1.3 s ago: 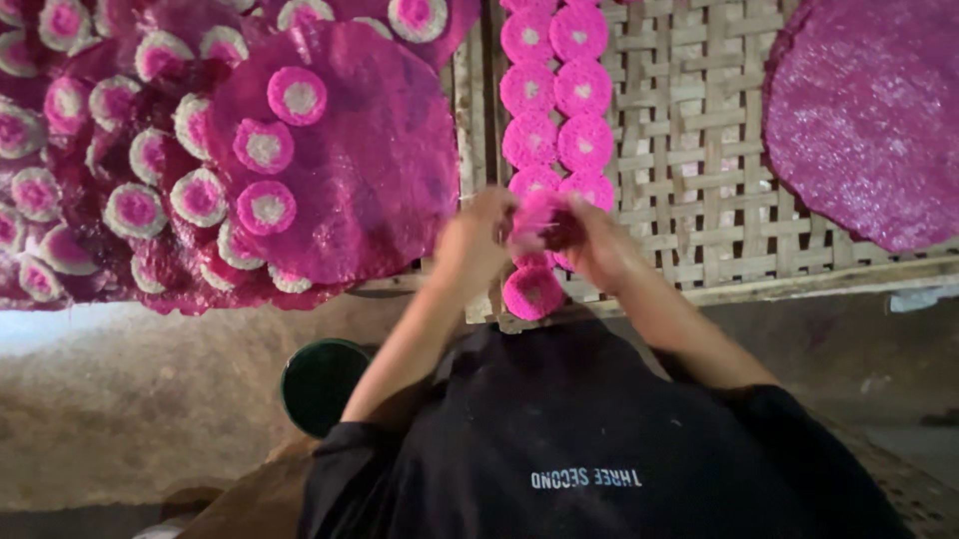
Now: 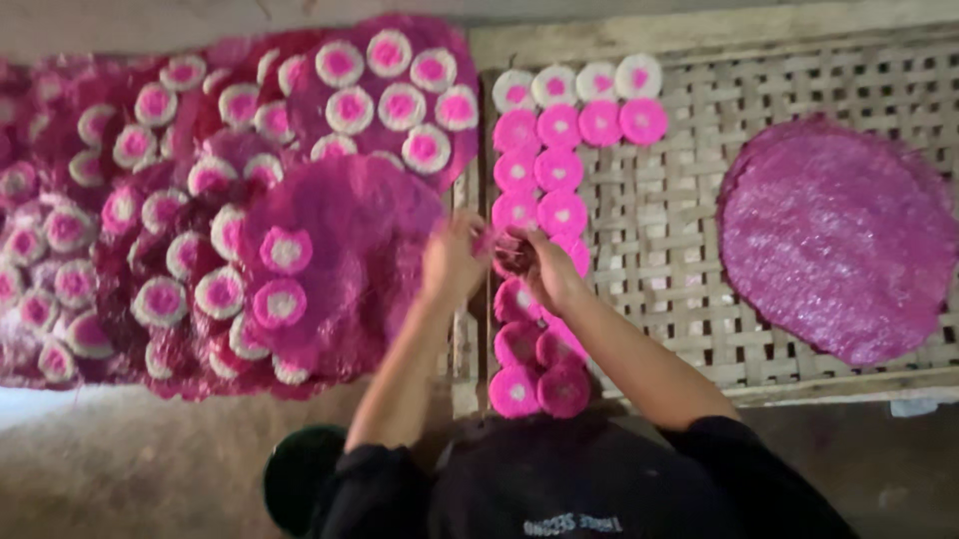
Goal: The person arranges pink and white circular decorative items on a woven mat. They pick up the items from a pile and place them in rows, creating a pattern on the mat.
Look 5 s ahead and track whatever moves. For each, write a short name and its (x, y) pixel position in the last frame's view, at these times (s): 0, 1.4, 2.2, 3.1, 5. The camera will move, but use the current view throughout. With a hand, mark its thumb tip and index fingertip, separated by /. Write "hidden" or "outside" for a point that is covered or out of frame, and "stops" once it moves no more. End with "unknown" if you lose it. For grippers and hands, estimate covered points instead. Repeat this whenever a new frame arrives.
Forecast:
pink disc with white center: (499, 246) (615, 158) stops
pink disc with white center: (285, 250) (606, 207) (621, 193) stops
pink disc with white center: (279, 304) (279, 304) (309, 298) (619, 235) (613, 233)
round magenta plastic sheet: (345, 262) (345, 262) (345, 262) (345, 262) (808, 250)
left hand: (492, 236)/(479, 224) (426, 252)/(399, 229) (310, 303)/(286, 279) (601, 232)/(597, 218) (342, 313)/(318, 304)
right hand: (530, 236)/(512, 233) (612, 204)/(608, 191) (557, 248)/(565, 225) (626, 236)/(635, 217) (755, 209)/(782, 186)

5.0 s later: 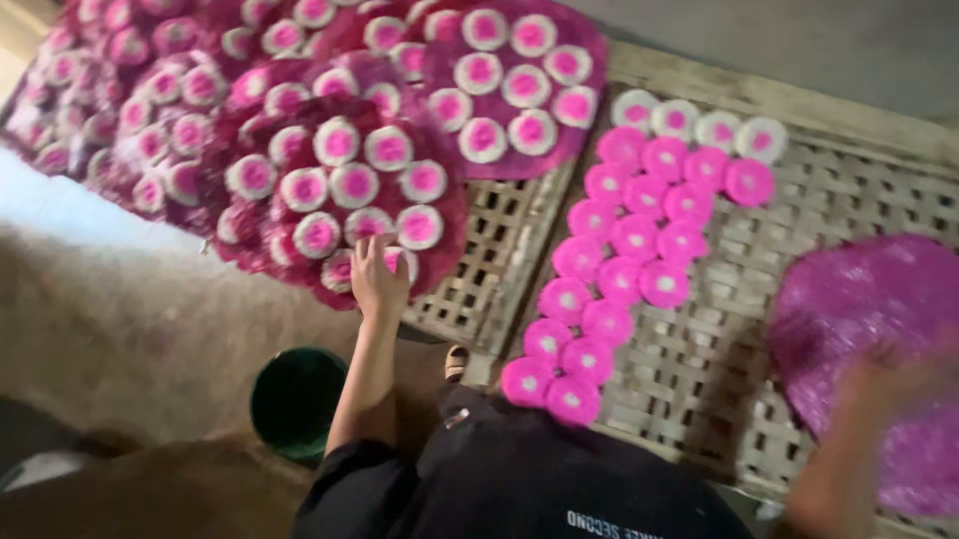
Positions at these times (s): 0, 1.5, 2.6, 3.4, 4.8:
round magenta plastic sheet: (887, 359) outside stops
round dark red plastic sheet: (357, 198) (570, 258) (583, 270) stops
white disc with pink center: (418, 226) (608, 283) (698, 333) (715, 325) (715, 325)
white disc with pink center: (396, 265) (568, 322) (573, 340) (679, 372) (701, 379)
white disc with pink center: (369, 229) (369, 229) (369, 229) (549, 278) (688, 412)
white disc with pink center: (423, 181) (620, 232) (630, 243) (630, 243) (620, 242)
white disc with pink center: (388, 148) (596, 192) (620, 208) stops
white disc with pink center: (336, 142) (552, 182) stops
white disc with pink center: (352, 186) (553, 225) (560, 234) stops
white disc with pink center: (342, 271) (516, 310) (522, 318) stops
white disc with pink center: (316, 235) (501, 269) stops
white disc with pink center: (304, 189) (510, 223) stops
left hand: (400, 253)/(382, 237) (587, 282)/(577, 256) (569, 333)/(571, 314) (536, 278)/(528, 255) (607, 244)/(608, 210)
right hand: (836, 303)/(874, 291) (712, 335)/(715, 323) (677, 328)/(695, 310) (681, 368)/(695, 346) (680, 371)/(692, 354)

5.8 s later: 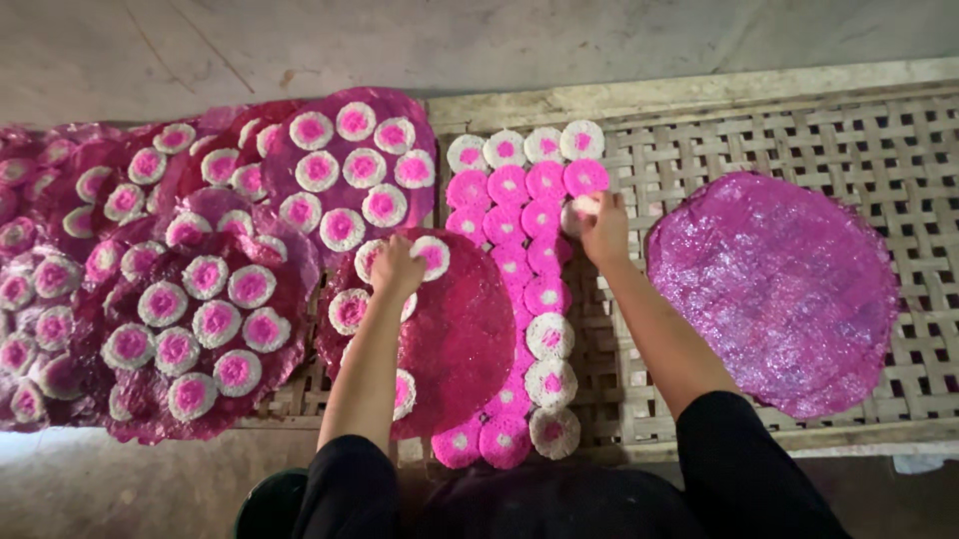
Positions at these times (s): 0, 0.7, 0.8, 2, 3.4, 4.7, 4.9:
white disc with pink center: (578, 217) (586, 196) stops
white disc with pink center: (429, 258) (583, 252) (585, 241) (586, 232) stops
white disc with pink center: (370, 260) (370, 260) (370, 260) (594, 273) (584, 270) stops
white disc with pink center: (403, 302) (403, 302) (403, 302) (405, 282) (587, 310) stops
white disc with pink center: (399, 392) (399, 392) (399, 392) (399, 392) (421, 382) (588, 353) (588, 353)
white disc with pink center: (377, 347) (377, 347) (377, 347) (377, 347) (377, 347) (587, 404) (617, 411)
left hand: (420, 260)/(405, 243) (397, 264)/(371, 253) (375, 264)/(350, 258) (396, 286)/(381, 270) (426, 386)/(423, 368) (563, 408)/(546, 360) (452, 318)/(435, 294)
right hand: (583, 215)/(592, 195) (590, 243)/(586, 230) (601, 233)/(596, 219) (596, 272)/(605, 254) (552, 365)/(550, 349) (606, 389)/(590, 379) (619, 405)/(614, 383)

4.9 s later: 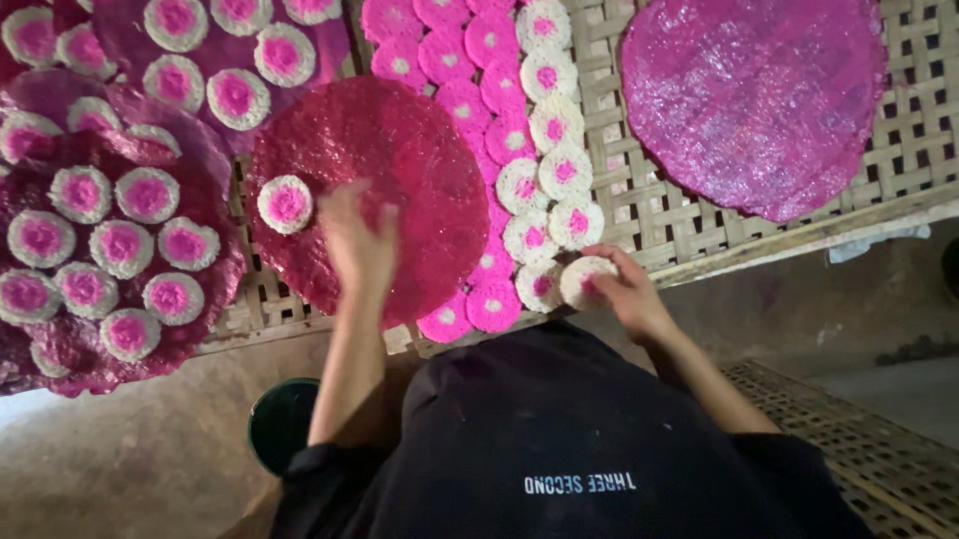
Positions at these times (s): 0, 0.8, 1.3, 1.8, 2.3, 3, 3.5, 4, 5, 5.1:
round dark red plastic sheet: (369, 202) (369, 202) (369, 202) (369, 202) (332, 197) (594, 49) (736, 76) hidden hidden hidden
round dark red plastic sheet: (112, 258) (112, 258) (112, 258) (112, 258) (112, 258) (112, 258) (112, 258) (116, 223) (131, 175) (119, 182)
white disc with pink center: (589, 283) (554, 260) stops
white disc with pink center: (285, 204) (243, 198) (561, 52) outside outside stops
white disc with pink center: (40, 240) (40, 240) (40, 240) (40, 240) (40, 240) (40, 240) (40, 240) (40, 240) (48, 141) (30, 149)
white disc with pink center: (81, 193) (81, 193) (81, 193) (81, 193) (81, 193) (81, 193) (81, 193) (81, 193) (95, 111) (80, 117)
white disc with pink center: (26, 296) (26, 296) (26, 296) (26, 296) (26, 296) (26, 296) (26, 296) (26, 296) (14, 189) outside
white disc with pink center: (147, 195) (147, 195) (147, 195) (147, 195) (147, 195) (147, 195) (147, 195) (147, 195) (163, 126) (144, 130)
white disc with pink center: (121, 249) (121, 249) (121, 249) (121, 249) (121, 249) (121, 249) (121, 249) (121, 249) (124, 166) (106, 173)
white disc with pink center: (85, 292) (85, 292) (85, 292) (85, 292) (85, 292) (85, 292) (85, 292) (85, 292) (83, 195) (65, 201)
white disc with pink center: (187, 244) (187, 244) (187, 244) (187, 244) (187, 244) (187, 244) (187, 244) (187, 244) (171, 178) (154, 183)
white disc with pink center: (174, 298) (174, 298) (174, 298) (174, 298) (174, 298) (174, 298) (174, 298) (174, 298) (161, 222) (146, 228)
white disc with pink center: (130, 334) (130, 334) (130, 334) (130, 334) (130, 334) (130, 334) (130, 334) (130, 334) (121, 245) (106, 251)
left hand: (396, 212)/(370, 186) (247, 195)/(242, 183) (470, 161)/(462, 134) (442, 198)/(435, 180) (441, 214)/(432, 194) (395, 248)/(387, 233) (273, 244)/(260, 228) (100, 275)/(68, 270) (58, 226)/(29, 215) (24, 219)/outside
right hand: (590, 277)/(584, 256) (552, 239)/(556, 208) (563, 50)/(560, 38) outside (427, 66)/(428, 47) (725, 14)/(734, 13) (718, 31)/(730, 14) (204, 132)/(192, 114) (236, 100)/(245, 88) (218, 100)/(225, 91)

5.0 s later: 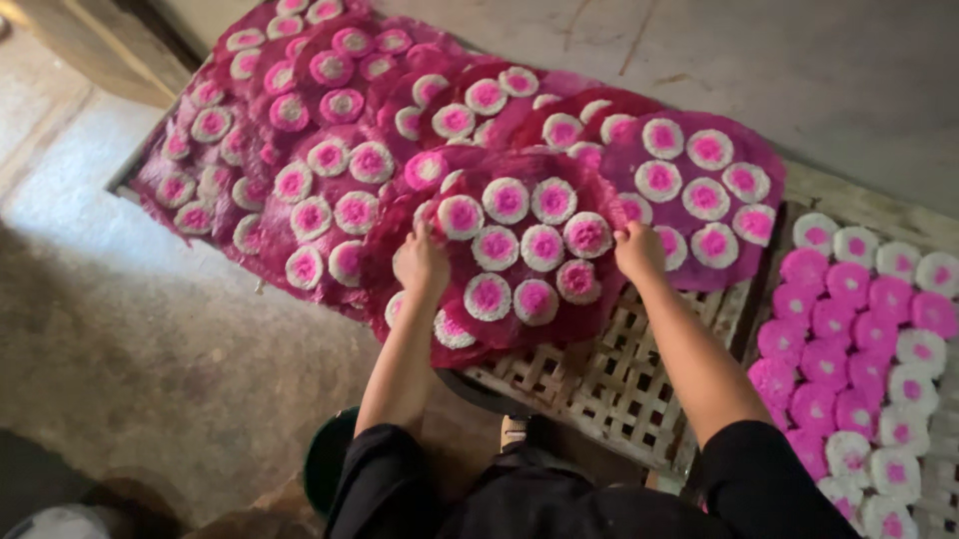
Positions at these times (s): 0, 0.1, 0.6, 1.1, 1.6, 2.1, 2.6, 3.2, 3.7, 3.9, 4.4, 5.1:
round dark red plastic sheet: (521, 247) (521, 251) (712, 298) (795, 354) (795, 354) (795, 354) (795, 354) (795, 354) (830, 381) (843, 381) (858, 376) (858, 376)
white disc with pink center: (506, 201) (505, 204) (716, 249) (869, 321) (869, 321) (869, 321) (869, 321) (869, 321) (909, 345) (929, 345) (911, 325) outside
white disc with pink center: (553, 201) (553, 204) (769, 252) (922, 348) (922, 348) (922, 348) (922, 348) (922, 348) (909, 351) (906, 347) (876, 346) (841, 303)
white disc with pink center: (458, 217) (460, 221) (675, 240) (827, 319) (827, 319) (827, 319) (827, 319) (827, 319) (807, 320) (807, 311) (782, 283) (782, 283)
white disc with pink center: (587, 235) (586, 237) (803, 296) (938, 404) (938, 404) (938, 404) (938, 404) (938, 404) (933, 409) (937, 412) (929, 415) (929, 415)
white disc with pink center: (542, 247) (541, 251) (756, 312) (888, 393) (888, 393) (888, 393) (888, 393) (888, 393) (895, 402) (897, 400) (890, 387) (890, 387)
white disc with pink center: (494, 247) (494, 250) (698, 294) (842, 367) (842, 367) (842, 367) (842, 367) (842, 367) (827, 368) (827, 360) (810, 339) (810, 339)
white disc with pink center: (578, 280) (579, 283) (793, 360) (920, 455) (920, 455) (920, 455) (920, 455) (920, 455) (903, 452) (905, 456) (887, 448) (887, 448)
white disc with pink center: (535, 301) (534, 304) (720, 372) (818, 424) (818, 424) (818, 424) (818, 424) (818, 424) (844, 448) (853, 443) (860, 437) (872, 429)
white disc with pink center: (487, 296) (486, 300) (659, 338) (764, 388) (764, 388) (764, 388) (764, 388) (764, 388) (771, 402) (775, 398) (769, 372) (769, 372)
left hand: (439, 247)/(428, 228) (434, 235)/(429, 216) (611, 240)/(602, 209) (690, 320)/(684, 291) (746, 388)/(736, 361) (833, 405)/(835, 377) (929, 481)/(919, 455) outside (874, 496)/(886, 478) (886, 472)/(897, 459) (869, 340)/(863, 307) (827, 306)/(820, 273)
right hand: (615, 233)/(626, 228) (613, 230)/(620, 226) (828, 287)/(838, 287) outside outside outside outside outside (892, 354)/(899, 348) (899, 359)/(908, 355) outside outside

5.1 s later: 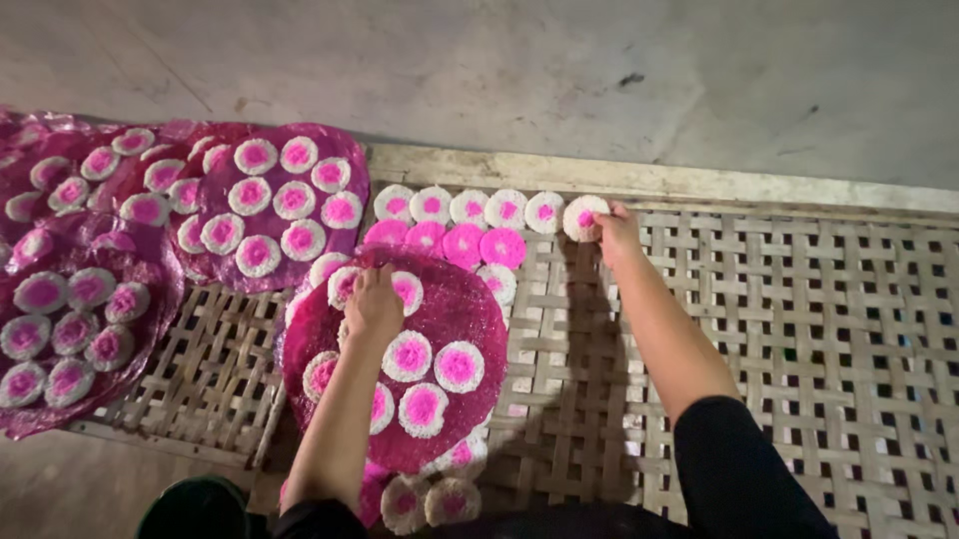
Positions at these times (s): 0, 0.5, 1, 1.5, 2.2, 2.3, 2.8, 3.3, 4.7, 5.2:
white disc with pink center: (402, 292) (456, 275) (545, 253) stops
white disc with pink center: (346, 287) (346, 287) (356, 291) (362, 281) (581, 258) (582, 257) (578, 249) (584, 255) stops
white disc with pink center: (458, 365) (458, 365) (458, 365) (458, 365) (471, 372) (471, 370) (474, 375) (540, 286) stops
white disc with pink center: (406, 356) (406, 356) (406, 356) (406, 356) (406, 356) (406, 356) (406, 356) (406, 356) (542, 318) (524, 322)
white disc with pink center: (369, 335) (369, 335) (369, 335) (369, 335) (369, 335) (369, 335) (369, 335) (369, 335) (385, 327) (481, 368)
left hand: (394, 297)/(384, 270) (459, 297)/(451, 280) (349, 287)/(325, 275) (363, 280)/(336, 270) (470, 373)/(471, 339) (464, 373)/(460, 343) (480, 372)/(469, 363) (500, 303)/(497, 285) (374, 323)/(355, 309) (469, 378)/(454, 361)
right hand: (592, 212)/(593, 200) (549, 243)/(551, 246) (549, 254)/(554, 234) (499, 265)/(501, 249) (582, 257)/(582, 243) (586, 255)/(590, 239) (582, 252)/(589, 231) (547, 283)/(541, 271) (544, 310)/(547, 290) (510, 348)/(488, 355)

